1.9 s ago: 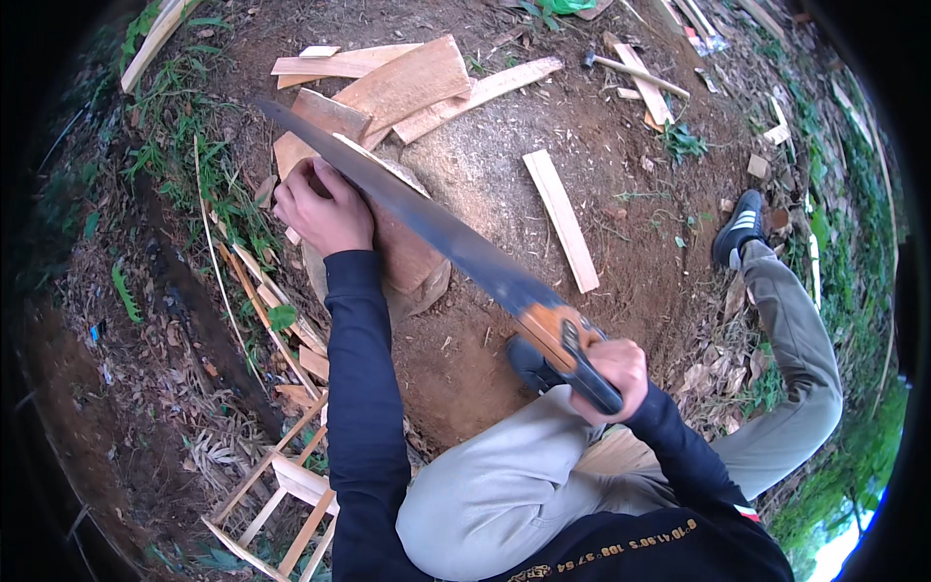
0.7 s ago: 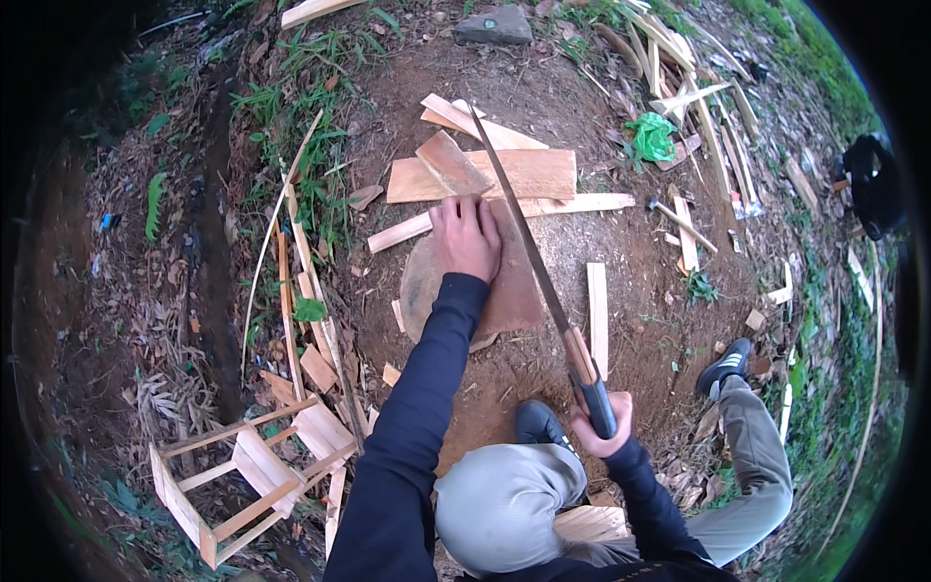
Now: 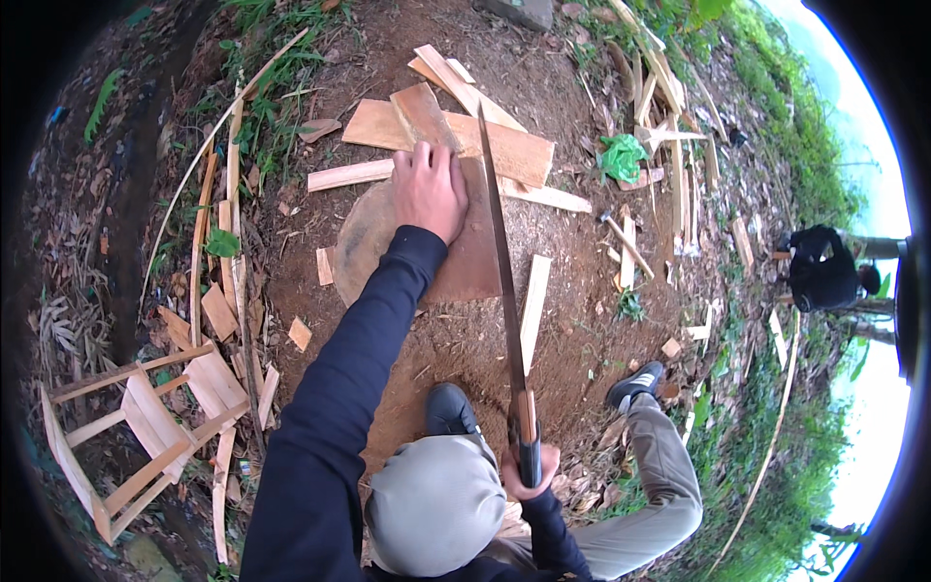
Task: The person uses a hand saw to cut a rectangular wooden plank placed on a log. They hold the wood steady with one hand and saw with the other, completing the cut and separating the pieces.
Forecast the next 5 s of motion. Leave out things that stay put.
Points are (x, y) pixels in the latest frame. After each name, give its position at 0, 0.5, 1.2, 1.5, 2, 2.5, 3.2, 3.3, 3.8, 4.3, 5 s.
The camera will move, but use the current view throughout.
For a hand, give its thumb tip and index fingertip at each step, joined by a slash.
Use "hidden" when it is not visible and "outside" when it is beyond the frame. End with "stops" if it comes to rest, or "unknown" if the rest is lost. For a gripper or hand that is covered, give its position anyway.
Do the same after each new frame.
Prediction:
hand saw with orange and black handle: (511, 313) (514, 289) (515, 312) (517, 321) (520, 319) (516, 273) (518, 307) (514, 280) (517, 299) (525, 335) (519, 302)
right hand: (506, 445)/(515, 455) (505, 434)/(512, 439) (508, 450)/(513, 454) (511, 451)/(518, 461) (515, 455)/(524, 464) (511, 418)/(521, 431) (515, 453)/(526, 464) (512, 428)/(525, 439) (516, 444)/(522, 450) (522, 467)/(530, 473) (522, 442)/(528, 448)

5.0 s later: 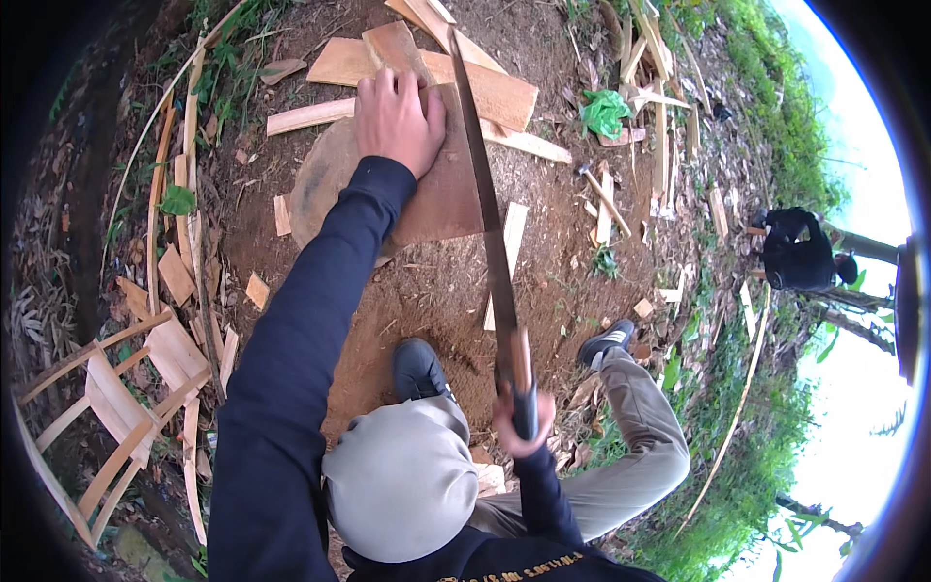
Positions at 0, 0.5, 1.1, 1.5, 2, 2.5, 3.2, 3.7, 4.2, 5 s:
hand saw with orange and black handle: (495, 250) (484, 277) (482, 213) (482, 193) (486, 241) (489, 252) (481, 226) (479, 235) (485, 220) (486, 186)
left hand: (433, 90)/(418, 85) (419, 89)/(417, 83) (419, 87)/(415, 80) (418, 88)/(416, 82) (420, 86)/(418, 79) (425, 87)/(425, 78) (438, 97)/(438, 90) (427, 91)/(426, 83) stops
right hand: (498, 403)/(505, 409) (496, 424)/(500, 425) (488, 367)/(506, 382) (485, 358)/(503, 375) (489, 396)/(500, 406) (487, 402)/(497, 410) (483, 387)/(498, 398) (478, 397)/(483, 398) (487, 384)/(497, 391) (481, 350)/(499, 366)

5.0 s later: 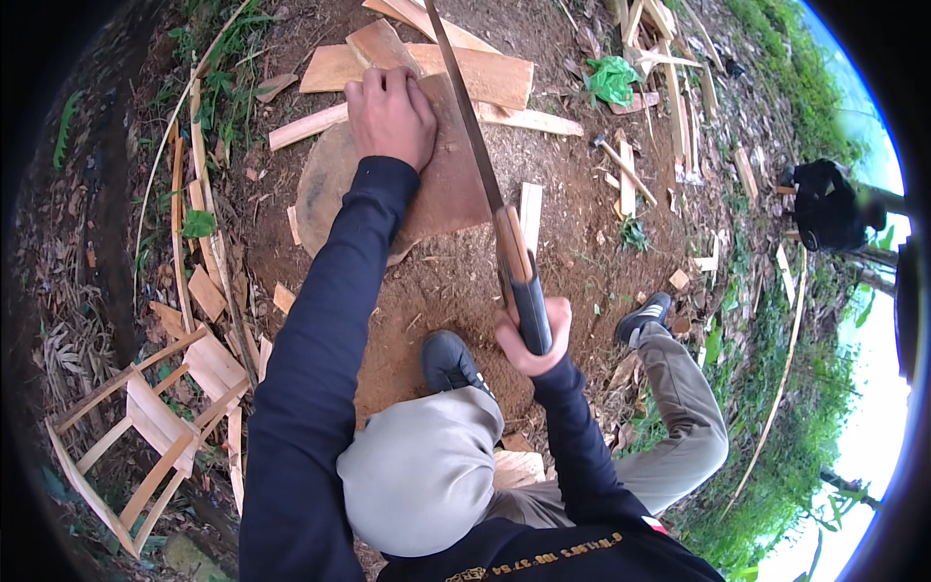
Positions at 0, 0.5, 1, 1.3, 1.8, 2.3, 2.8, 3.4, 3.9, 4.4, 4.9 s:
hand saw with orange and black handle: (486, 172) (492, 225) (470, 173) (470, 194) (489, 203) (498, 222) (499, 183) (482, 186) (478, 221) (476, 188) (499, 209)
reddish-brown rectangular plank: (438, 160) (435, 158) (420, 161) (415, 165) (428, 159) (436, 160) (444, 154) (429, 160) (410, 165) (417, 160) (423, 163)
right hand: (499, 339)/(520, 354) (504, 378)/(513, 381) (483, 338)/(498, 338) (492, 357)/(507, 359) (506, 353)/(521, 355) (518, 377)/(529, 383) (516, 349)/(531, 365) (500, 350)/(516, 357) (507, 373)/(514, 365) (506, 355)/(518, 358) (518, 353)/(527, 360)

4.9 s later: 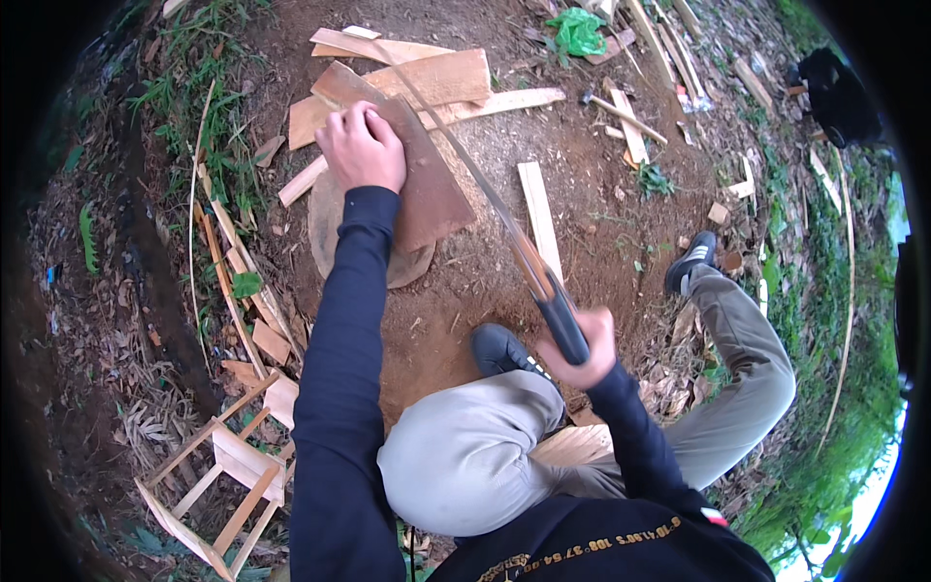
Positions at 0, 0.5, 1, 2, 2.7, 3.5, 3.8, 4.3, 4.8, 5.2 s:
hand saw with orange and black handle: (492, 199) (496, 198) (490, 208) (460, 210) (465, 215) (453, 207) (455, 201) (470, 186) (508, 201) (487, 197)
reddish-brown rectangular plank: (413, 178) (416, 177) (407, 192) (406, 190) (409, 191) (402, 197) (401, 195) (413, 188) stops
right hand: (546, 332)/(556, 337) (555, 337)/(568, 345) (552, 358)/(554, 359) (528, 360)/(528, 359) (528, 366)/(535, 367) (517, 360)/(526, 353) (520, 356)/(536, 354) (536, 330)/(557, 339) (560, 320)/(576, 331) (552, 339)/(564, 346)

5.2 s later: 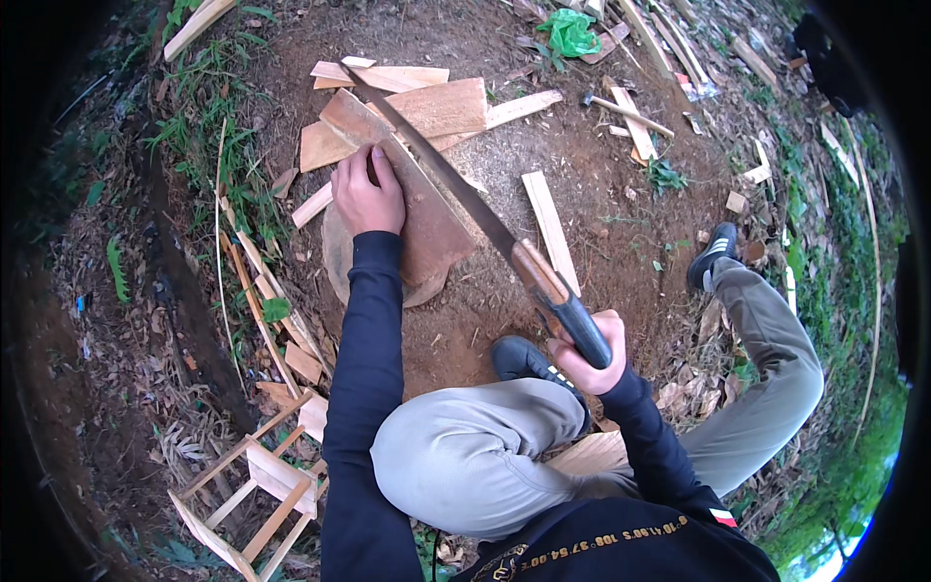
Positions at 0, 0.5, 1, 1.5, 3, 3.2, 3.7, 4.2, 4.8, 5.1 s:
hand saw with orange and black handle: (483, 215) (475, 224) (468, 216) (470, 226) (520, 239) (482, 257) (429, 293) (413, 286) (427, 305) (442, 292)
reddish-brown rectangular plank: (416, 212) (416, 214) (418, 213) (416, 212) (320, 214) (324, 220) (316, 218) stops
left hand: (377, 149)/(372, 146) (379, 149)/(371, 146) (377, 150)/(372, 147) (377, 150)/(369, 147) (314, 226)/(301, 204) (318, 224)/(304, 206) (297, 206)/(281, 204) (298, 211)/(284, 212) (297, 210)/(275, 208) (303, 209)/(278, 205)
right hand: (558, 348)/(571, 354) (549, 362)/(560, 366) (541, 344)/(563, 347) (535, 355)/(552, 356) (584, 388)/(601, 392) (563, 408)/(572, 409) (511, 419)/(511, 410) (498, 403)/(509, 401) (510, 425)/(527, 421) (518, 414)/(532, 409)

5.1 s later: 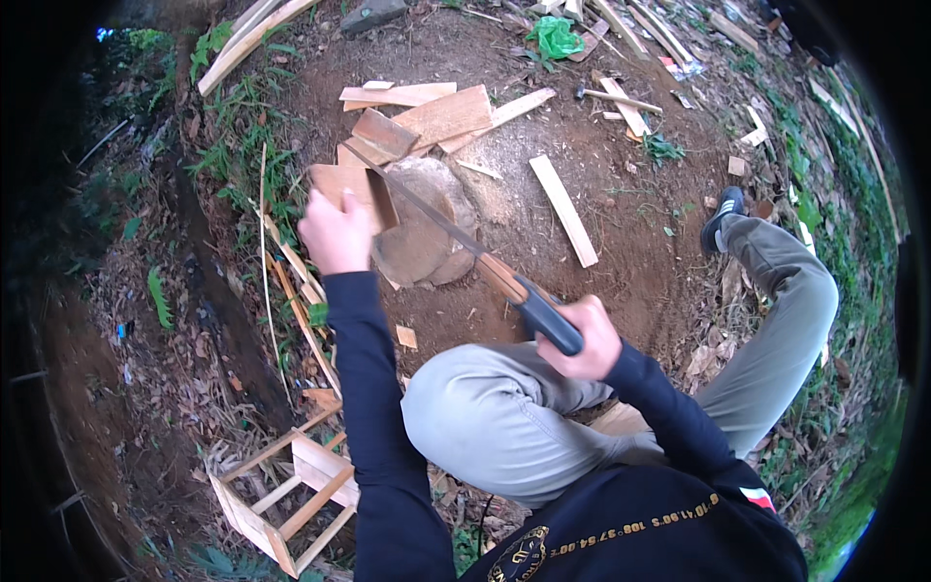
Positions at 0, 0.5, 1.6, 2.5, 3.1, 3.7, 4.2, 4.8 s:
hand saw with orange and black handle: (461, 237) (457, 221) (502, 254) (589, 195) (590, 192) (592, 188) (596, 187) (601, 193)
reddish-brown rectangular plank: (354, 198) (345, 217) (359, 199) (408, 238) (386, 231) (406, 198) (418, 184) (317, 165)
left hand: (345, 191)/(324, 191) (334, 208)/(321, 200) (355, 224)/(348, 195) (422, 220)/(377, 185) (344, 184)/(352, 179) (354, 191)/(335, 172) (381, 231)/(362, 230) (280, 159)/(279, 154)
right hand: (538, 341)/(551, 336) (537, 318)/(548, 319) (579, 352)/(589, 354) (635, 288)/(647, 295) (638, 286)/(644, 290) (640, 283)/(650, 293) stops

